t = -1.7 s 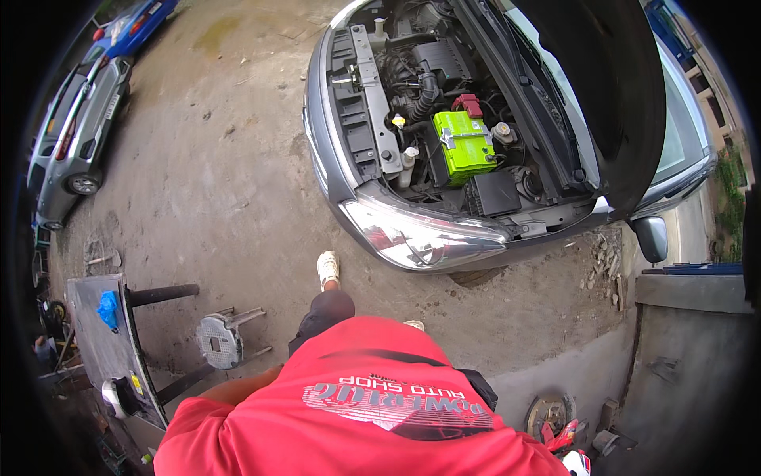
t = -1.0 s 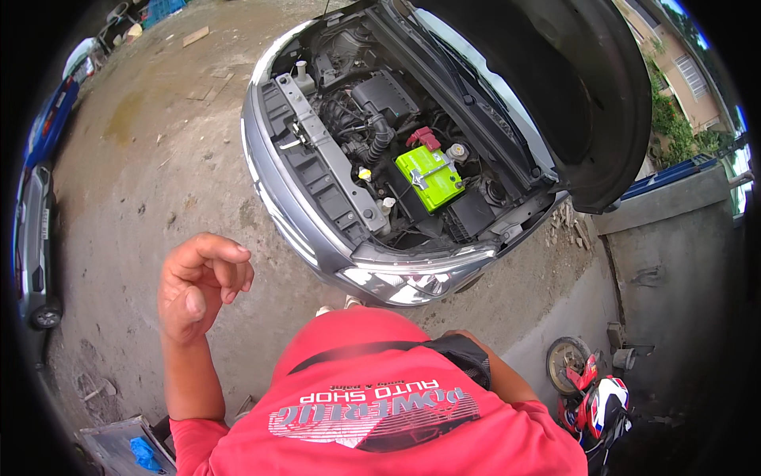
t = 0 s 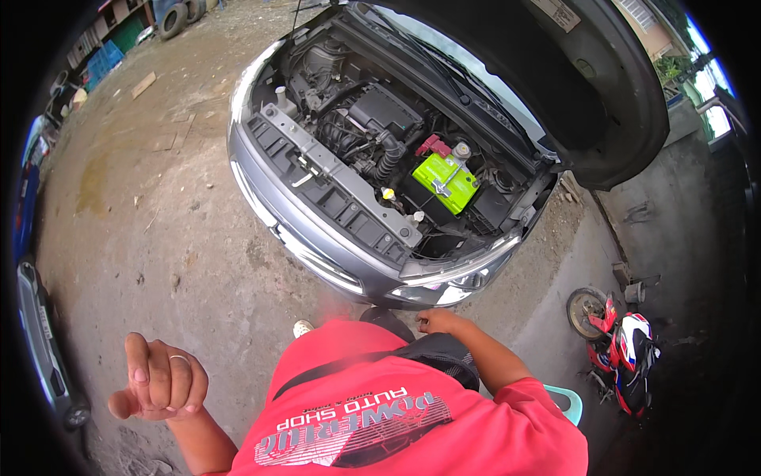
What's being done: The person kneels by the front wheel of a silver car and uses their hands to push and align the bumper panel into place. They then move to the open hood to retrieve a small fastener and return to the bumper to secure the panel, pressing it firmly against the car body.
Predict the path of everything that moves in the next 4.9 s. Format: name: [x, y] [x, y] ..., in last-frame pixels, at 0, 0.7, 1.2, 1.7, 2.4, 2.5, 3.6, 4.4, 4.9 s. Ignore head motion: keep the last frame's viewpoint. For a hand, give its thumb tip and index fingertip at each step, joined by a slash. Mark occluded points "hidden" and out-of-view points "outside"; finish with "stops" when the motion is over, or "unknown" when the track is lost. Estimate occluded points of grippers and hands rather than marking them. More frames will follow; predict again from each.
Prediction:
handful of small dark fasteners: hidden [495, 119] [495, 119] [495, 119] [495, 119] [493, 119] [497, 114] [503, 122] [359, 225]
left hand: [120, 397]/[143, 376] [265, 263]/[272, 267] [257, 312]/[257, 318] [259, 329]/[259, 334] [261, 340]/[263, 344] [260, 343]/[262, 346] [261, 345]/[263, 350] [267, 336]/[269, 339] [353, 210]/[375, 216]
right hand: [420, 328]/[418, 318] [489, 187]/[496, 180] [496, 131]/[512, 128] [491, 123]/[504, 120] [493, 120]/[502, 116] [491, 121]/[500, 117] [494, 118]/[496, 116] [498, 119]/[500, 117] [377, 232]/[365, 222]

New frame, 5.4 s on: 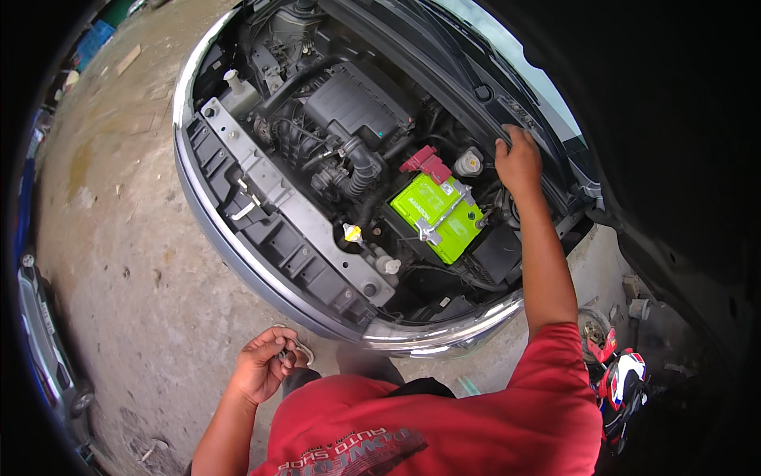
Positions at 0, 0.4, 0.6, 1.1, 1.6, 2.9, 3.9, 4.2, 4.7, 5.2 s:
handful of small dark fasteners: [283, 353] [250, 385] [245, 390] [248, 392] [246, 392] [244, 392] [256, 385] [286, 374] [298, 381] [258, 411]
left hand: [279, 338]/[290, 334] [243, 370]/[250, 366] [238, 377]/[245, 371] [240, 381]/[246, 372] [240, 380]/[245, 371] [239, 380]/[244, 372] [254, 369]/[264, 363] [277, 349]/[304, 347] [295, 375]/[318, 355] [250, 412]/[270, 386]
right hand: [502, 140]/[508, 125] [522, 117]/[522, 105] [523, 117]/[521, 106] [523, 117]/[521, 108] [521, 116]/[523, 111] [548, 119]/[548, 113] [374, 291]/[374, 294] [301, 384]/[293, 366] [309, 388]/[301, 367] [277, 421]/[267, 407]

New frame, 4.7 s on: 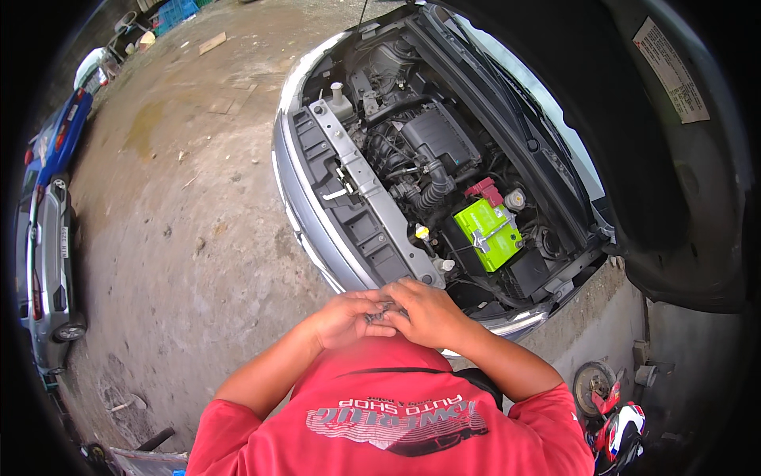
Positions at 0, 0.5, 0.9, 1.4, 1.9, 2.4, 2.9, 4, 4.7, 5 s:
handful of small dark fasteners: [379, 312] [345, 322] [290, 334] [255, 337] [252, 344] [259, 339] [238, 336] [285, 218] [288, 209] [264, 237]
left hand: [379, 306]/[398, 297] [339, 319]/[363, 302] [284, 319]/[319, 308] [239, 325]/[277, 310] [252, 327]/[263, 323] [255, 335]/[257, 339] [235, 329]/[240, 330] [290, 211]/[292, 208] [298, 190]/[291, 206] [275, 215]/[269, 229]
right hand: [391, 316]/[389, 297] [360, 332]/[358, 316] [313, 341]/[310, 327] [283, 331]/[273, 318] [269, 336]/[259, 324] [263, 348]/[263, 333] [240, 341]/[244, 330] [291, 216]/[305, 211] [311, 205]/[320, 196] [439, 199]/[445, 198]

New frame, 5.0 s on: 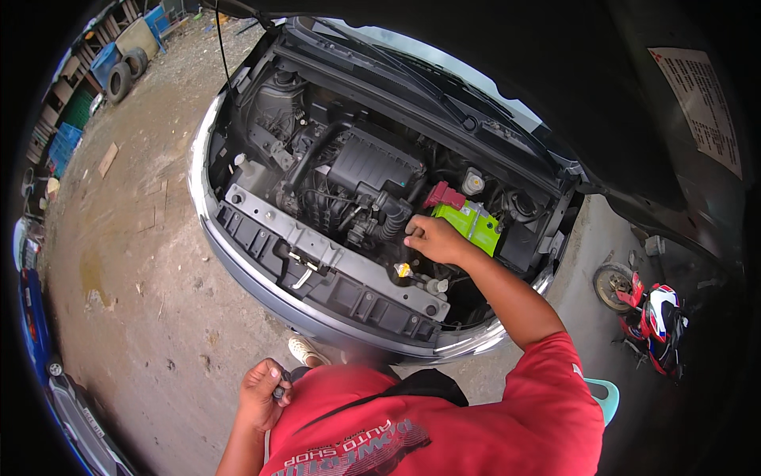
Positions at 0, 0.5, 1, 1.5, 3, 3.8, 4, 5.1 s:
handful of small dark fasteners: [279, 390] [289, 419] [290, 428] [292, 418] [151, 405] [83, 279] [81, 245] hidden
left hand: [274, 366]/[277, 378] [292, 407]/[297, 404] [288, 423]/[295, 414] [287, 414]/[299, 410] [155, 404]/[155, 401] [87, 284]/[88, 283] [83, 251]/[84, 251] [110, 126]/[111, 128]
right hand: [409, 241]/[413, 235] [492, 119]/[497, 112] [499, 120]/[500, 119] [504, 138]/[499, 137] [148, 396]/[153, 393] [82, 276]/[82, 273] [80, 243]/[80, 238] [113, 123]/[115, 125]

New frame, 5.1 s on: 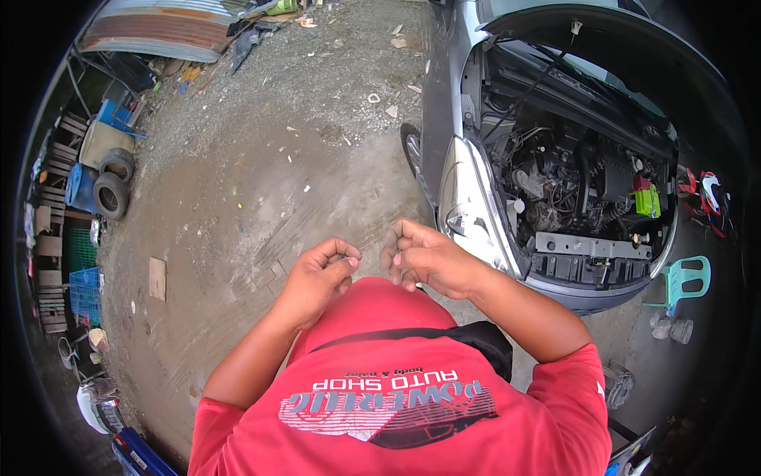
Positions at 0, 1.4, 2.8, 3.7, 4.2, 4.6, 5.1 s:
silver front bumper panel: [571, 302] [571, 302] [405, 233] [479, 303] [481, 309] [480, 309] [486, 313]
left hand: [356, 261]/[357, 263] [356, 201]/[357, 204] [396, 194]/[405, 190] [433, 233]/[440, 235] [434, 237]/[441, 239] stops
right hand: [396, 253]/[394, 253] [534, 222]/[519, 234] [534, 235]/[546, 227] [573, 256]/[580, 261] [585, 269]/[591, 274] [588, 274]/[594, 278] [588, 276]/[594, 279]

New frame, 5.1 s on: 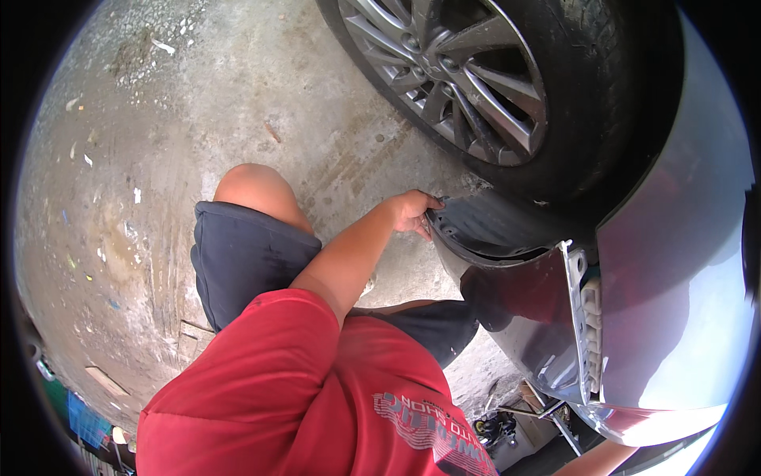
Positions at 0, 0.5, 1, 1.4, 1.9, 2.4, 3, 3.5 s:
silver front bumper panel: [529, 309] [531, 312] [509, 285] [521, 296] [514, 297] [520, 306] [517, 297] [512, 256]
left hand: [441, 205]/[445, 205] [448, 192]/[455, 202] [453, 195]/[458, 198] [539, 285]/[548, 217] [552, 279]/[560, 193] [554, 286]/[568, 201] [557, 289]/[563, 202] [563, 316]/[561, 213]
right hand: [683, 395]/[683, 382] [681, 396]/[682, 383] [676, 390]/[678, 376] [686, 378]/[686, 361] [661, 436]/[645, 430] [438, 463]/[467, 457] [432, 462]/[456, 447] [483, 391]/[509, 402]

